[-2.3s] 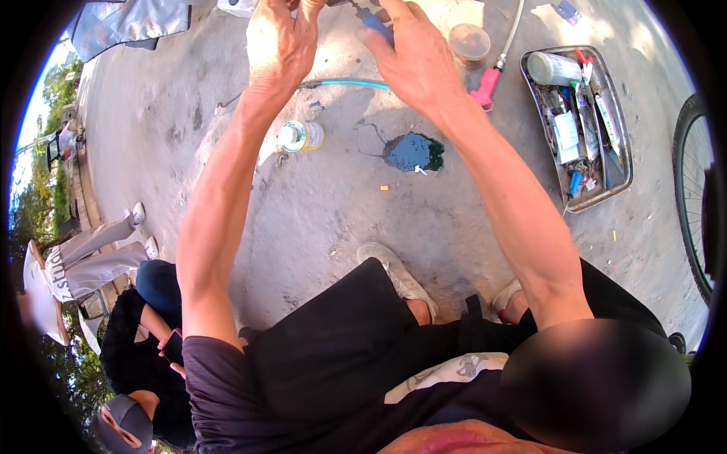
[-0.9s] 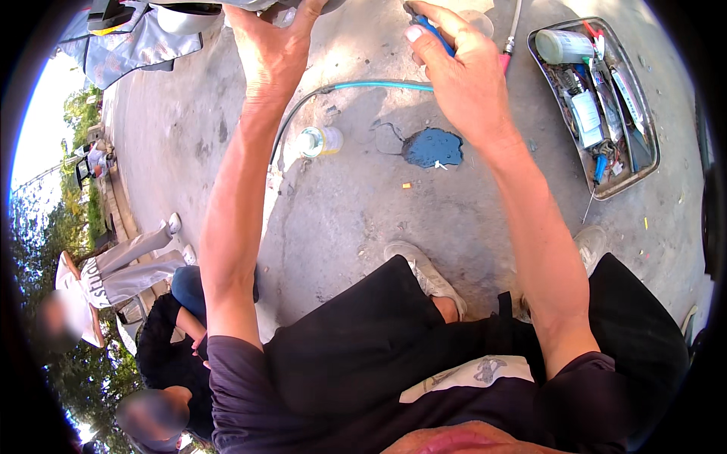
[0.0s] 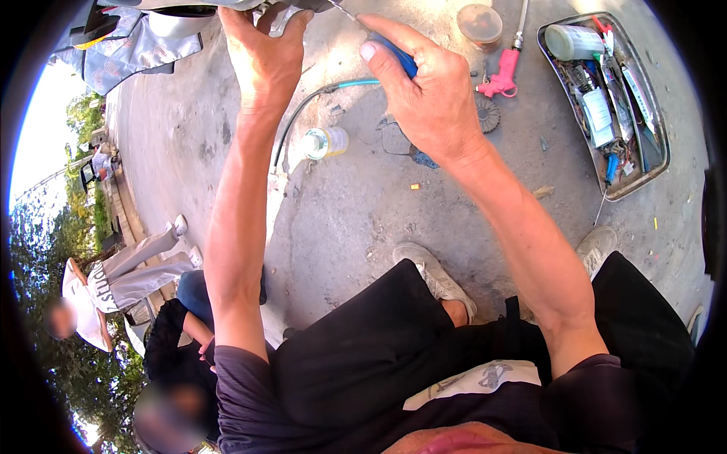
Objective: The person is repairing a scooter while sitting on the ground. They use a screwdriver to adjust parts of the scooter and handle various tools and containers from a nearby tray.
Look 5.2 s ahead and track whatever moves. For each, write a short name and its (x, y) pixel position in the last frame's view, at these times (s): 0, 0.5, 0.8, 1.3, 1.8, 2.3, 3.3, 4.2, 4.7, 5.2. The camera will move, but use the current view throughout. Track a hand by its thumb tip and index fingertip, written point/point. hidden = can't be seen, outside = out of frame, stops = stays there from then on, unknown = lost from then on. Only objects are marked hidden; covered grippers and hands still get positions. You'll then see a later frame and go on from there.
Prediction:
awl with bulbous blue handle: (393, 54) (397, 53) (396, 52) (379, 32) (346, 4) outside (433, 53) (400, 41) (345, 25) (364, 26)
left hand: (315, 12)/outside (316, 11)/outside (312, 11)/outside (308, 12)/outside (312, 11)/outside (307, 14)/outside (321, 3)/outside (316, 13)/outside (298, 24)/(259, 2) (408, 120)/(419, 84)
right hand: (369, 52)/(367, 29) (366, 51)/(368, 28) (368, 49)/(368, 21) (355, 40)/(349, 19) (355, 38)/(355, 25) (317, 12)/(326, 17) (403, 54)/(408, 40) (376, 46)/(380, 27) (312, 21)/(322, 48) (600, 76)/(602, 71)

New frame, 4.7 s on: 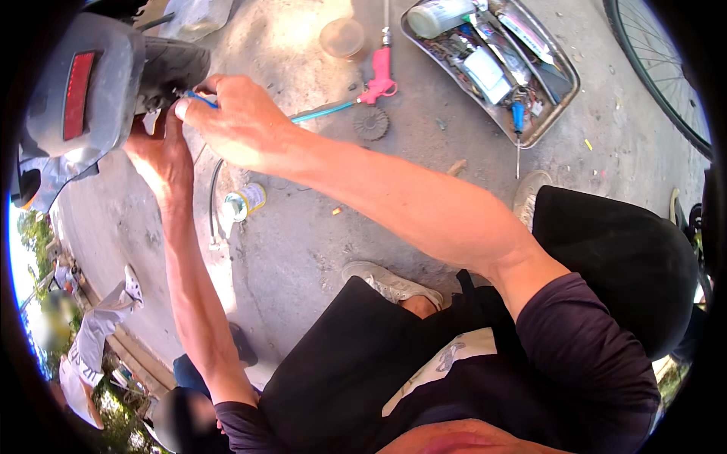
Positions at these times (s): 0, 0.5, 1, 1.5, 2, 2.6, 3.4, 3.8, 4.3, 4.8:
awl with bulbous blue handle: (202, 100) (216, 94) stops
blue-handled tire plug insertion needle: (518, 117) (518, 117) (523, 131) (510, 102) (506, 118) (488, 130) (483, 135) (471, 137) (487, 100) (499, 95)
left hand: (180, 100)/(145, 90) (305, 149)/(304, 112) (329, 182)/(339, 149) (363, 154)/(359, 139) (414, 110)/(405, 100) (391, 117)/(385, 108) (389, 124)/(392, 113) (395, 118)/(396, 110) (412, 142)/(416, 149) (421, 145)/(425, 143)
right hand: (185, 98)/(206, 114) (480, 32)/(482, 27) (530, 121)/(525, 119) (504, 114)/(499, 118) (489, 134)/(491, 113) (473, 143)/(475, 120) (466, 151)/(463, 129) (473, 148)/(461, 150) (488, 104)/(477, 112) (491, 104)/(482, 105)

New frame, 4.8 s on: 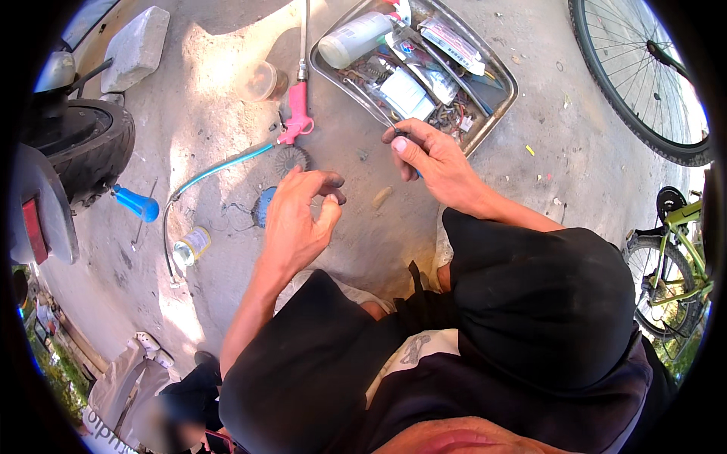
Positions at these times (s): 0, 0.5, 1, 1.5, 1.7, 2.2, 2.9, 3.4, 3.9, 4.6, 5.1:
blue-handled tire plug insertion needle: (400, 135) (459, 100) (465, 88) (470, 103) (468, 114) (454, 114) (470, 103) (460, 111) stops
foil packet of tire repair strips: (431, 72) (431, 72) (434, 62) (438, 83) (435, 82) (412, 86) (422, 68) (416, 79) (417, 99) (415, 110) (411, 112)
left hand: (329, 195)/(332, 192) (279, 212)/(294, 192) (338, 144)/(338, 123) (386, 135)/(376, 87) (405, 143)/(397, 83) (387, 111)/(379, 91) (364, 88)/(355, 47) (378, 97)/(394, 78) (383, 110)/(393, 97) (389, 118)/(400, 104) (387, 119)/(393, 104)
right hand: (394, 144)/(388, 142) (441, 100)/(452, 85) (464, 92)/(463, 80) (450, 99)/(447, 104) (446, 84)/(444, 94) (445, 78)/(437, 92) (437, 99)/(445, 87) (425, 114)/(436, 105) (426, 116)/(433, 105) (423, 121)/(428, 109) (422, 125)/(428, 114)

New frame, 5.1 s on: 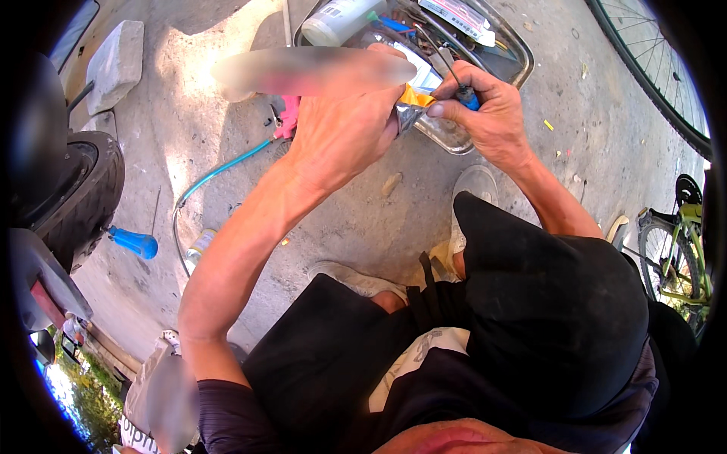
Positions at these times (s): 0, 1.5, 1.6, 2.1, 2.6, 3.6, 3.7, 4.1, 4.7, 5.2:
blue-handled tire plug insertion needle: (468, 99) (446, 56) (460, 43) (455, 62) (487, 80) (466, 135) (465, 134) (456, 130) (435, 133) (432, 128)
foil packet of tire repair strips: (413, 103) (417, 100) (421, 103) (438, 151) (439, 151) (431, 106) (430, 104) (418, 100) (394, 99) (385, 95)
tire repair strip with blue and white backing: hidden (405, 60) (433, 57) (404, 89) (424, 92) (413, 188) (410, 187) (412, 148) (416, 141) (409, 135)
left hand: (387, 109)/(393, 92) (390, 71)/(386, 63) (384, 74)/(379, 64) (362, 36)/(362, 32) (407, 111)/(392, 75) (402, 214)/(395, 188) (407, 211)/(400, 182) (403, 183)/(415, 150) (408, 152)/(407, 133) (399, 142)/(403, 122)
right hand: (428, 112)/(434, 98) (411, 53)/(408, 50) (435, 36)/(431, 40) (417, 73)/(424, 58) (456, 79)/(456, 73) (449, 144)/(449, 122) (449, 142)/(448, 120) (440, 139)/(437, 112) (428, 149)/(430, 120) (427, 140)/(423, 115)

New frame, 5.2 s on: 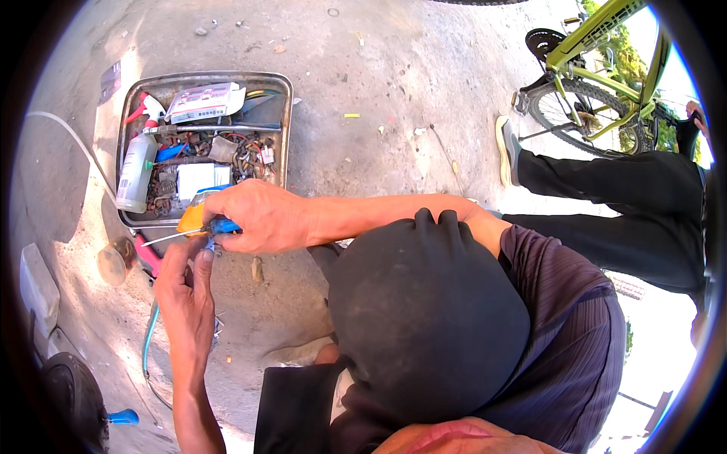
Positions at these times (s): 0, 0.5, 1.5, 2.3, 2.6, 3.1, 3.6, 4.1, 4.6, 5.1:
blue-handled tire plug insertion needle: (223, 227) (222, 233) (237, 179) (219, 162) (216, 229) (223, 193) (222, 203) (231, 196) (230, 200) (223, 196)
foil packet of tire repair strips: (195, 216) (195, 220) (202, 224) (214, 148) (220, 140) stops
tire repair strip with blue and white backing: (211, 245) hidden hidden (164, 264) (165, 250) (175, 241) (176, 241) (187, 231) (184, 232) (199, 230)
left hand: (208, 256)/(203, 238) (202, 259)/(199, 224) (183, 252)/(173, 234) (150, 244)/(157, 221) (133, 239)/(141, 212) (147, 236)/(155, 203) (142, 237)/(150, 197) (177, 253)/(160, 229) (181, 254)/(167, 244) (193, 249)/(192, 240)
right hand: (224, 239)/(211, 222) (223, 249)/(207, 234) (221, 207)/(219, 185) (202, 181)/(201, 164) (202, 251)/(203, 250) (201, 215)/(198, 212) (202, 224)/(197, 211) (209, 220)/(205, 209) (208, 222)/(199, 209) (202, 218)/(202, 209)

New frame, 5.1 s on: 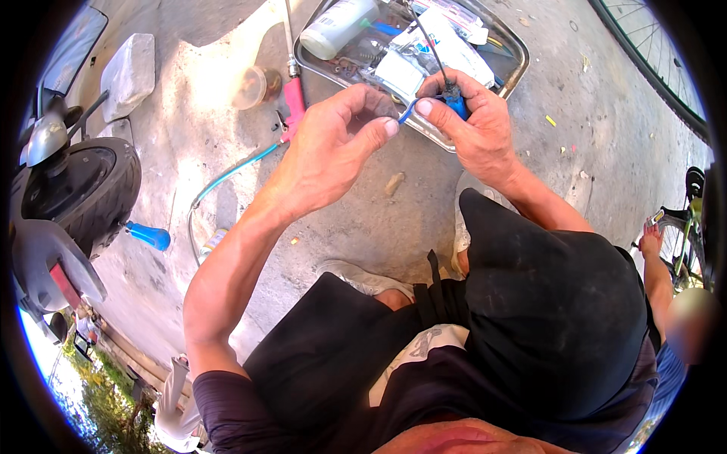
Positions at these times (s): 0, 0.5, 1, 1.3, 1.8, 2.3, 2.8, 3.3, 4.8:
blue-handled tire plug insertion needle: (454, 103) (436, 121) (441, 111) (441, 108) (440, 113) (458, 101) (472, 112) (451, 120) (445, 107)
tire repair strip with blue and white backing: (407, 112) (398, 134) (397, 119) (401, 121) (403, 136) (401, 113) (402, 110) (397, 124) (372, 92)
left hand: (391, 124)/(387, 116) (387, 115)/(389, 110) (390, 123)/(393, 96) (389, 133)/(398, 107) (393, 145)/(404, 127) (374, 142)/(377, 134) (362, 142)/(350, 125) (386, 138)/(383, 117) (357, 172)/(367, 153)
right hand: (420, 105)/(419, 97) (409, 129)/(405, 123) (413, 118)/(409, 117) (415, 115)/(411, 116) (411, 122)/(407, 123) (432, 101)/(430, 103) (438, 114)/(439, 100) (416, 132)/(415, 116) (418, 105)/(410, 102)

